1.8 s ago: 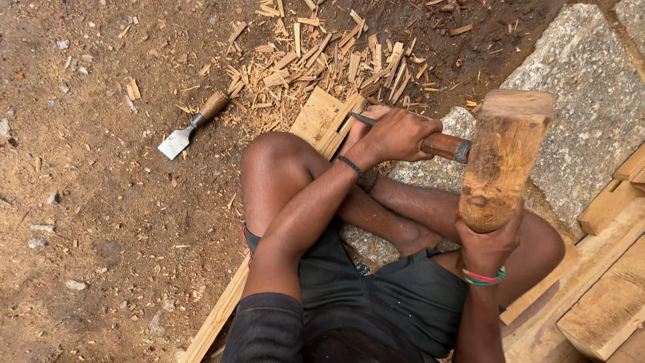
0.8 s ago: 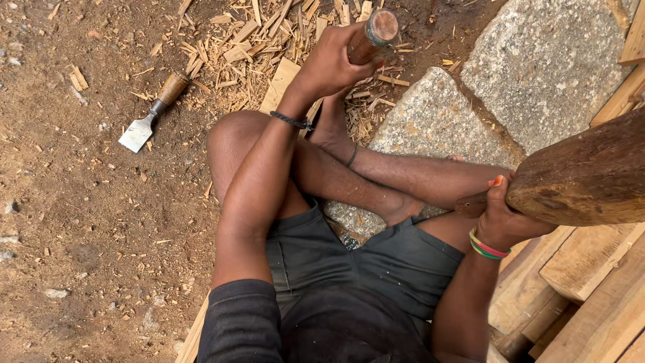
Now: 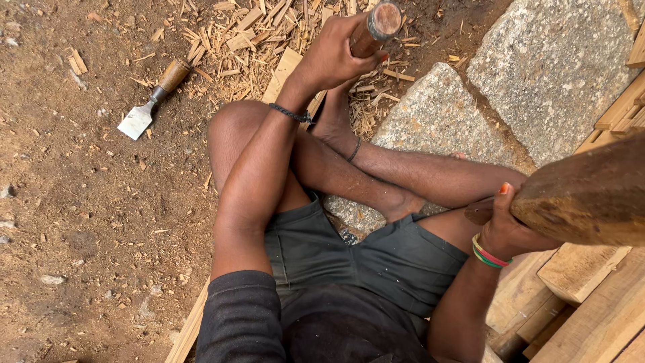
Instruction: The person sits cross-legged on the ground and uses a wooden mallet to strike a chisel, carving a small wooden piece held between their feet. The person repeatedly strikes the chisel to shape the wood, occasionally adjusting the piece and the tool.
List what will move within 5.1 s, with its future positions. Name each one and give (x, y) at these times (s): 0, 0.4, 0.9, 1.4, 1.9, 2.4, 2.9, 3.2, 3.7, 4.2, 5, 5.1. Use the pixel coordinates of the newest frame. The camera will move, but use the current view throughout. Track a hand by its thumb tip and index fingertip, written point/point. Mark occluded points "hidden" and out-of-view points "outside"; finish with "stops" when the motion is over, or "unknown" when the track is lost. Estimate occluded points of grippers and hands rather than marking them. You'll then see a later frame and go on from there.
wooden mallet: (579, 197) (572, 152) (578, 139) (563, 120) (569, 111) (553, 105) (489, 79) (585, 126) (419, 88) (413, 100) (432, 128) (433, 124)
long chisel with metal-ringed wooden handle: (363, 42) (381, 67) (369, 69) (366, 72) (353, 68) (354, 64) (351, 64) (360, 61) (334, 61) (343, 70) (297, 16) (310, 10)
left hand: (388, 62)/(386, 27) (395, 82)/(399, 56) (390, 82)/(388, 64) (379, 84)/(380, 67) (377, 79)/(375, 58) (376, 75)/(374, 54) (375, 78)/(373, 49) (379, 74)/(374, 52) (360, 75)/(355, 46) (360, 86)/(365, 55) (323, 16)/outside (338, 23)/outside
right hand: (510, 186)/(584, 210) (483, 144)/(532, 149) (481, 150)/(526, 151) (470, 145)/(510, 139) (483, 134)/(562, 138) (474, 131)/(561, 126) (455, 131)/(548, 100) (509, 125)/(602, 123) (424, 140)/(486, 90) (415, 160)/(465, 109) (406, 176)/(408, 168) (407, 175)/(408, 169)

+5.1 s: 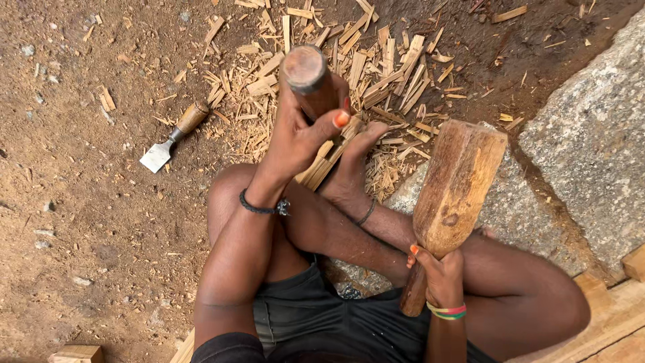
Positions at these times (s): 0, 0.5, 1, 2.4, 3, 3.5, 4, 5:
wooden mallet: (453, 202) (446, 193) (455, 170) stops
long chisel with metal-ringed wooden handle: (319, 96) (332, 95) (274, 149) hidden hidden hidden (539, 186) (474, 336)
long wooden beam with mortise slots: (184, 351) (184, 351) (184, 351) (229, 320) (171, 361) outside outside hidden
left hand: (347, 117)/(326, 62) (362, 117)/(350, 76) (302, 143)/(265, 134) (268, 283)/(232, 272) (200, 313)/(174, 326) outside outside outside/(502, 323)
right hand: (415, 247)/(418, 240) (416, 239)/(419, 232) (437, 183)/(461, 154) (372, 127)/(382, 108) (350, 133)/(361, 117) (335, 127)/(347, 110) (470, 186)/(496, 168) (453, 351)/(459, 323)

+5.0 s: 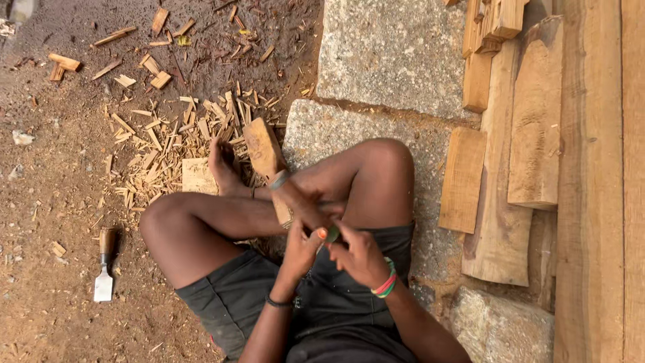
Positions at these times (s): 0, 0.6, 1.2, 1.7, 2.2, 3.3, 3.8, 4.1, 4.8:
long chisel with metal-ringed wooden handle: (310, 214) (201, 247) (199, 264) (198, 275) (200, 282) (220, 304) (99, 315) outside outside
long pale wooden beam with mortise slot: (509, 15) (509, 15) outside (439, 60) (457, 77) (442, 88) (275, 39) (25, 196) (155, 334)
left hand: (318, 221)/(303, 190) (223, 244)/(221, 250) unknown
right hand: (330, 242)/(329, 225) (515, 50)/(520, 46) (483, 55)/(518, 40) (489, 185)/(496, 186) (444, 103)/(465, 109) (442, 107)/(456, 96) (271, 57)/(257, 22) (130, 146)/(76, 138) (176, 297)/(172, 301)

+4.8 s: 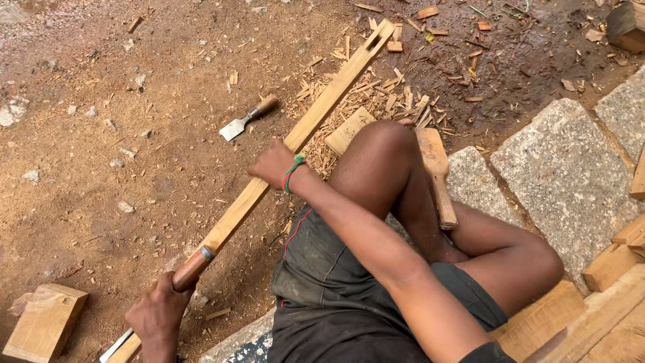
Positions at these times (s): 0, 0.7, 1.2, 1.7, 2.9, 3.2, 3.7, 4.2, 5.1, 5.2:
long chisel with metal-ringed wooden handle: (181, 280) (204, 288) (259, 237) (249, 245) (215, 168) (334, 142) (581, 284) (507, 271) (477, 237) (475, 235)
long pale wooden beam with mortise slot: (257, 190) (265, 232) (291, 214) (278, 223) (283, 197) (283, 197) (249, 227) (236, 252) (235, 259) (229, 264)
left hand: (191, 279)/(169, 280) (213, 298)/(196, 285) (256, 240)/(249, 240) (251, 251)/(238, 251) (245, 173)/(231, 173) (357, 157)/(356, 133) (275, 219)/(259, 196) (262, 213)/(260, 204) (260, 228)/(261, 210) (261, 229)/(263, 209)
right hand: (265, 174)/(258, 174) (441, 299)/(397, 209) unknown

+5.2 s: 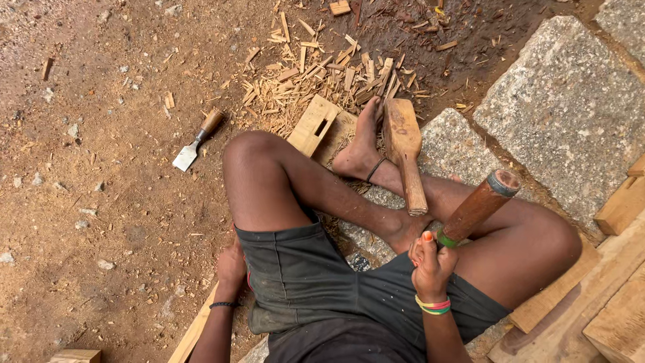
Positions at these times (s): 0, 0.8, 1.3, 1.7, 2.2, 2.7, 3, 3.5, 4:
wooden mallet: (405, 144) (405, 144) (405, 144) (405, 144) (397, 143) (408, 122) (436, 75) (469, 93) (469, 92)
long chisel with metal-ringed wooden handle: (459, 227) (454, 212) (364, 201) (334, 98) (344, 116) (312, 99) (320, 111) (344, 131) (318, 105)
long pale wooden beam with mortise slot: (214, 300) (177, 276) stops
left hand: (242, 248)/(238, 227) (235, 204)/(218, 187) (378, 225)/(396, 198) (358, 108)/(352, 102) (358, 136)/(351, 106) (331, 105)/(327, 98) (345, 119)/(334, 108) (362, 134)/(354, 124) (341, 111)/(329, 110)
right hand: (428, 234)/(422, 248) (427, 224)/(415, 229) (346, 223)/(354, 202) (413, 193)/(429, 185) (400, 208)/(421, 205) (425, 199)/(421, 196) (433, 184)/(445, 179) (445, 173)/(458, 177) (441, 184)/(449, 181)

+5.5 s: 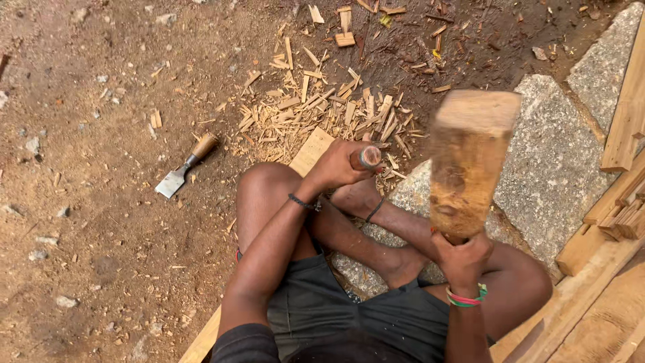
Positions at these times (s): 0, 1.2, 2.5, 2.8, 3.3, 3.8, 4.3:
wooden mallet: (468, 171) (544, 171) (622, 232) (519, 186) (403, 133) outside (422, 144)
long chisel with metal-ringed wooden handle: (358, 161) (357, 152) (353, 147) stops
left hand: (379, 171)/(374, 159) (376, 168)/(371, 156) (372, 161)/(359, 157) (370, 154)/(360, 150) (372, 156)/(365, 149) (368, 152)/(361, 147) (369, 156)/(365, 141)
right hand: (437, 228)/(455, 217) (446, 222)/(458, 215) (499, 242)/(532, 248) (334, 170)/(353, 146) (429, 194)/(450, 176) (601, 243)/(644, 249) (453, 185)/(471, 179)

